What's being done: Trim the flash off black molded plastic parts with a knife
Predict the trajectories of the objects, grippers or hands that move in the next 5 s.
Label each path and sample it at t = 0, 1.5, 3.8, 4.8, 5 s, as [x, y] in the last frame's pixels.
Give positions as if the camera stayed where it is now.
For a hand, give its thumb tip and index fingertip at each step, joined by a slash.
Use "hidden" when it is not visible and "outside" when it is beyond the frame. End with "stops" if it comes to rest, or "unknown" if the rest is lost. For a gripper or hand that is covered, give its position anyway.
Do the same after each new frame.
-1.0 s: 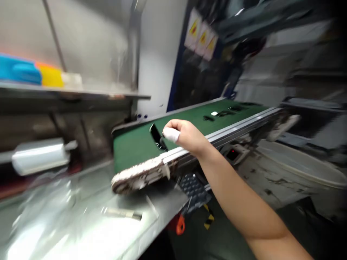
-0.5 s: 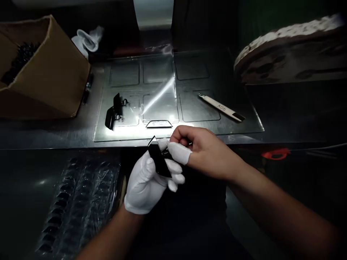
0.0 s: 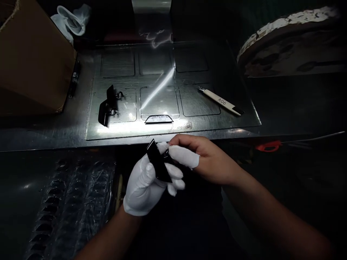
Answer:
black molded plastic part: [159, 161] [186, 168] hidden [179, 163] [176, 162]
cream-handled utility knife: [221, 102] [221, 102] [213, 104] [186, 161] [182, 160]
left hand: [151, 161]/[168, 146] [188, 171]/[191, 156] unknown
right hand: [168, 149]/[168, 156] [197, 165]/[191, 156] [232, 107]/[216, 94] [193, 195]/[180, 162] [187, 191]/[179, 160]

